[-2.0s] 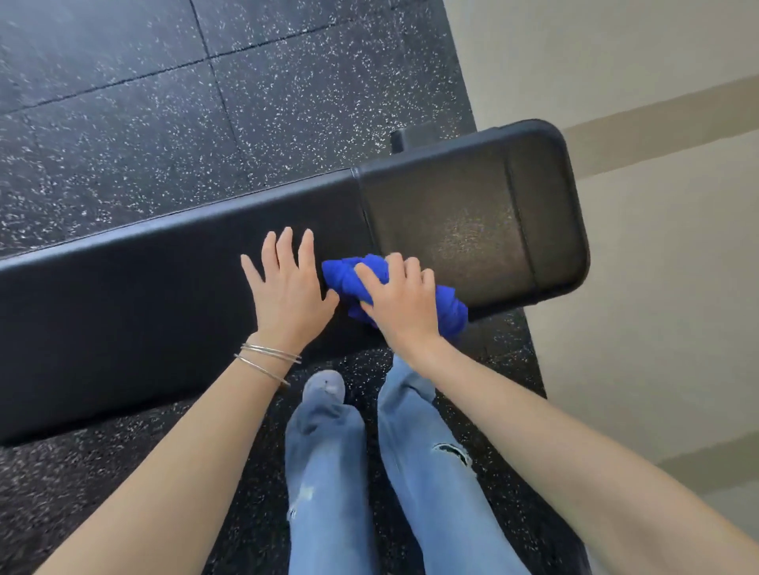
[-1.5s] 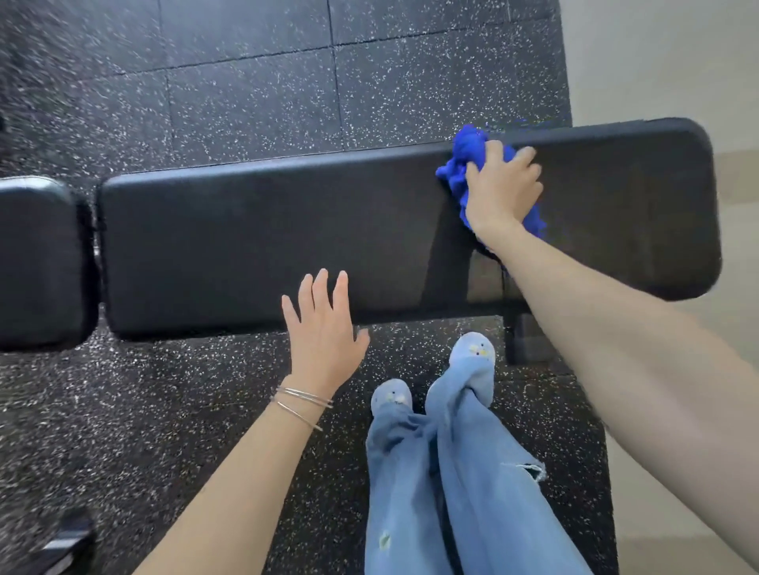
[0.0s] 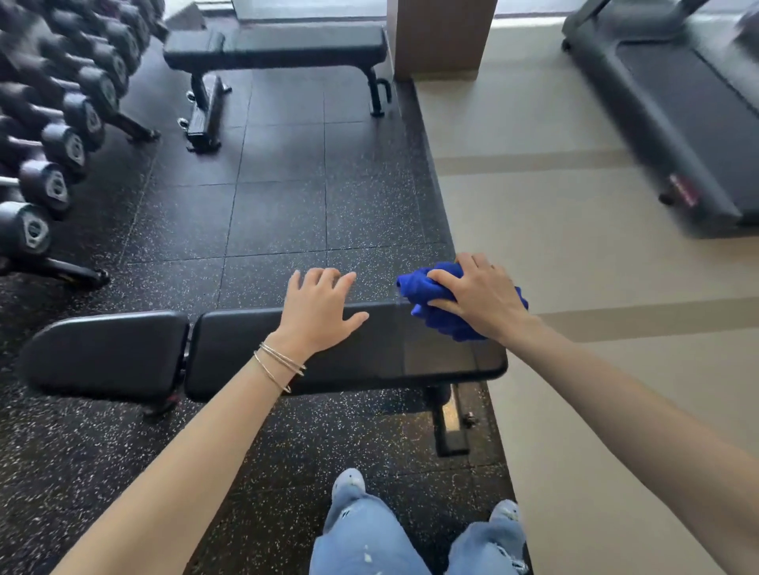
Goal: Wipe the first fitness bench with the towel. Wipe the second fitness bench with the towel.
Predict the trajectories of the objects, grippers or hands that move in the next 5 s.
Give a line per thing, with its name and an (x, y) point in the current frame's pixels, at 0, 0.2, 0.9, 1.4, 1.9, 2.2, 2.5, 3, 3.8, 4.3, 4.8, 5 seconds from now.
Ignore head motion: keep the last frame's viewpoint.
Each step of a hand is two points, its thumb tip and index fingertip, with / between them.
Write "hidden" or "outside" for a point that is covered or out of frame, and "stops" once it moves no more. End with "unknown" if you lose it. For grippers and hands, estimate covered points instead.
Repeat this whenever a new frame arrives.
blue towel: (451, 301) (516, 294) (716, 261) (726, 164) (660, 104) (648, 55) (609, 37) outside outside outside outside outside
left hand: (366, 311)/(352, 268) (431, 299)/(411, 254) (597, 280)/(569, 234) (622, 188)/(595, 150) (596, 121)/(569, 94) (600, 75)/(572, 55) (573, 50)/(547, 33) outside outside outside outside outside
right hand: (433, 299)/(440, 282) (499, 288)/(497, 263) (705, 254)/(689, 229) (713, 158)/(701, 144) (645, 101)/(634, 90) (636, 55)/(625, 48) (598, 37)/(586, 30) outside outside outside outside outside

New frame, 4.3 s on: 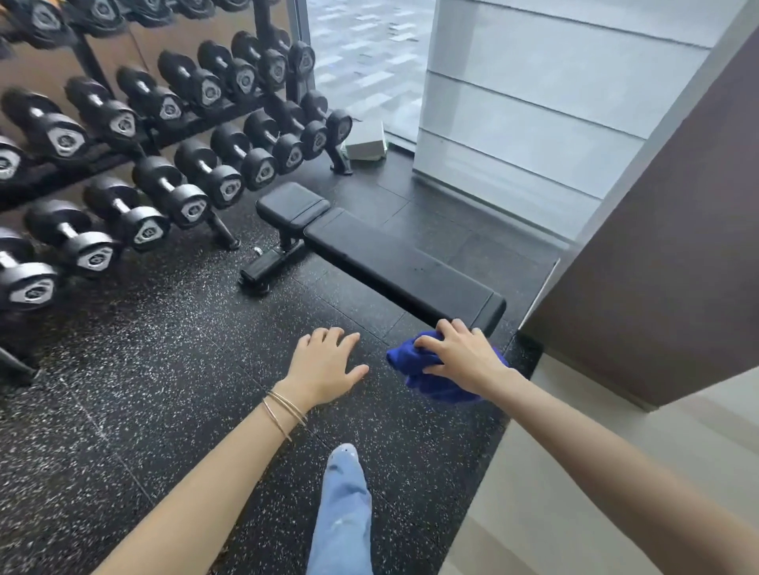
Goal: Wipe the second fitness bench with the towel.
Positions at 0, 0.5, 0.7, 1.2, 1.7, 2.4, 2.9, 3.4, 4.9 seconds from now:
blue towel: (439, 366) (363, 245) (354, 224) (335, 168) (307, 159) (284, 182) (297, 197) (288, 198) (294, 218)
left hand: (366, 361)/(356, 327) (312, 239)/(305, 218) (306, 220)/(299, 204) (299, 167)/(291, 159) (271, 154)/(268, 154) (261, 184)/(262, 175) (268, 202)/(269, 190) (263, 199)/(265, 188) (267, 200)/(278, 188)
right hand: (419, 362)/(419, 342) (349, 242)/(348, 230) (340, 221)/(339, 212) (324, 165)/(322, 160) (298, 157)/(298, 152) (279, 179)/(283, 176) (292, 196)/(295, 192) (278, 196)/(284, 198) (288, 221)/(293, 214)

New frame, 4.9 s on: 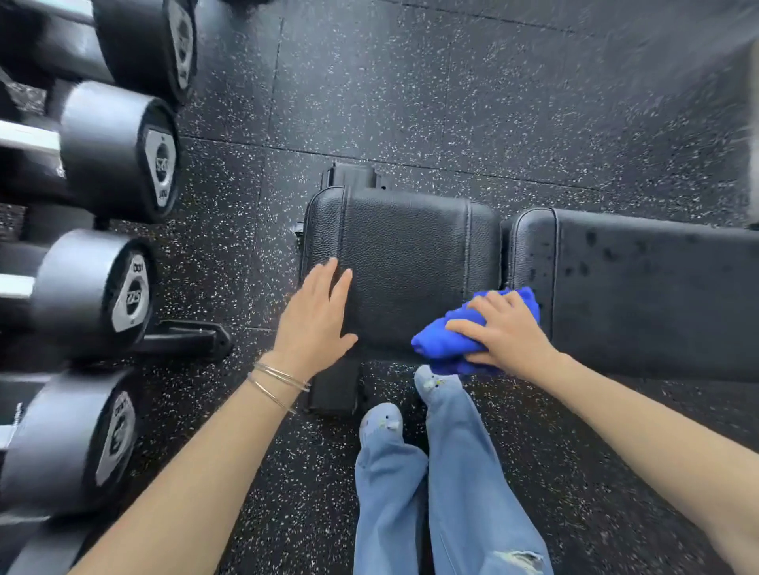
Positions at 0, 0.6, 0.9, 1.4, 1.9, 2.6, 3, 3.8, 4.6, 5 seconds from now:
blue towel: (472, 333) (464, 200) (486, 295) (516, 219) (557, 350) (687, 250) (623, 313) (640, 340) (643, 367) (692, 362)
left hand: (358, 330)/(346, 260) (413, 304)/(402, 233) (437, 304)/(429, 232) (465, 304)/(464, 232) (507, 292)/(506, 222) (537, 286)/(550, 215) (537, 278)/(559, 217) (542, 281)/(576, 230) (577, 294)/(604, 231) (616, 295)/(638, 245)
right hand: (457, 348)/(452, 320) (450, 181)/(457, 166) (476, 300)/(481, 279) (508, 222)/(520, 198) (545, 350)/(548, 331) (706, 234)/(725, 238) (609, 311)/(622, 293) (633, 345)/(641, 329) (636, 370)/(655, 352) (674, 348)/(703, 342)

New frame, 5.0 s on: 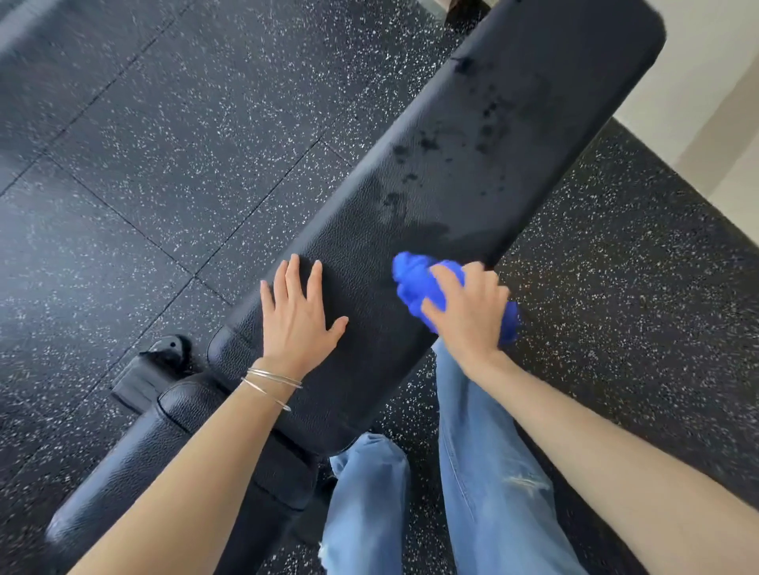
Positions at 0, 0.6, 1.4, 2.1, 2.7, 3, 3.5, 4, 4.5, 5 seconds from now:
blue towel: (446, 298) (513, 132) (479, 89) (479, 75) (496, 221) (563, 166) (502, 235) (522, 157) (535, 113) (484, 114)
left hand: (343, 319)/(312, 263) (360, 250)/(305, 198) (367, 257)/(312, 200) (373, 233)/(327, 183) (402, 200)/(371, 135) (417, 193)/(376, 134) (419, 190)/(379, 131) (422, 187)/(387, 124) (455, 146)/(419, 93) (460, 134)/(416, 84)
right hand: (425, 301)/(437, 273) (513, 106)/(530, 91) (471, 61)/(485, 52) (469, 57)/(480, 45) (487, 234)/(489, 221) (566, 164)/(580, 152) (496, 248)/(496, 230) (512, 155)/(522, 135) (536, 120)/(535, 98) (465, 131)/(467, 101)

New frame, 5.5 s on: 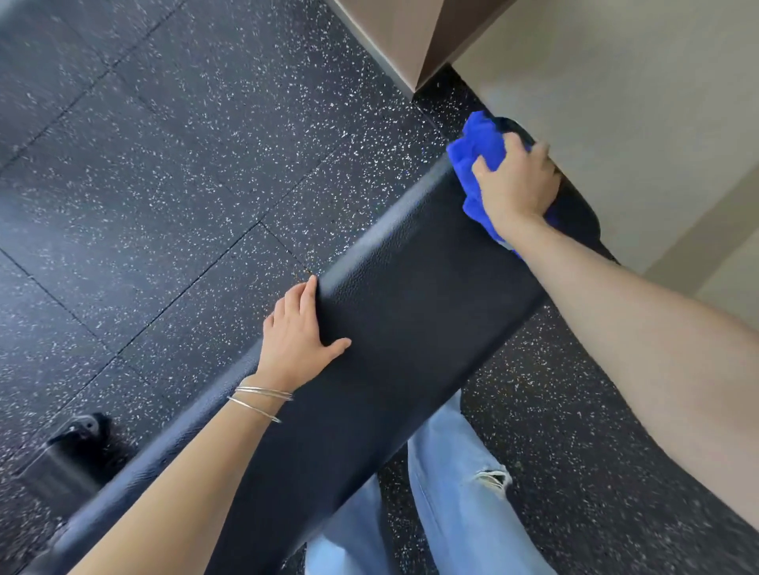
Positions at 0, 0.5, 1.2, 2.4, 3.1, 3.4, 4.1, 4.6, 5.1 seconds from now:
blue towel: (490, 175) (421, 190) (561, 219) (467, 323) (504, 270) (521, 208) (434, 275) (300, 467) (277, 448)
left hand: (349, 338)/(310, 273) (377, 302)/(333, 245) (439, 239)/(395, 188) (398, 298)/(369, 226) (381, 307)/(356, 240) (404, 286)/(365, 220) (341, 340)/(298, 280) (228, 477)/(165, 423) outside/(132, 574)
right hand: (485, 158)/(508, 145) (402, 181)/(408, 158) (562, 206)/(570, 193) (460, 321)/(469, 304) (505, 265)/(517, 243) (520, 189)/(536, 170) (411, 266)/(422, 246) (277, 488)/(271, 458) (264, 450)/(276, 422)

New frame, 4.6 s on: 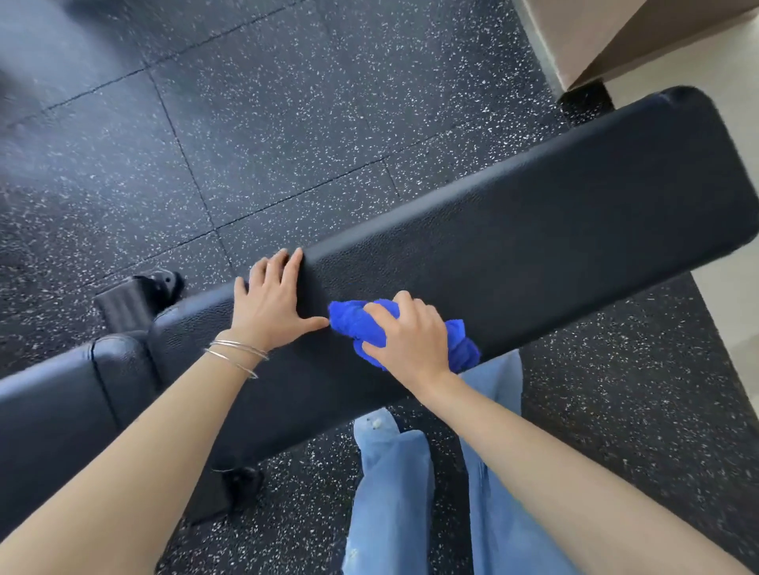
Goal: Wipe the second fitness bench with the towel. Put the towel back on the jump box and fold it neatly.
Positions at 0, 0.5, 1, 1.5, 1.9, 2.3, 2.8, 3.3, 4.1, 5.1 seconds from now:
blue towel: (397, 334) (385, 307) (316, 322) (210, 399) (136, 394) (246, 506) outside hidden hidden hidden
left hand: (328, 319)/(297, 246) (249, 432)/(212, 372) (231, 487)/(178, 444) (203, 506)/(149, 477) (172, 547)/(111, 536) outside outside unknown
right hand: (368, 347)/(375, 315) (376, 301)/(393, 283) (307, 315)/(311, 290) (181, 417)/(180, 383) (112, 410)/(116, 376) (278, 557)/(248, 537) outside unknown

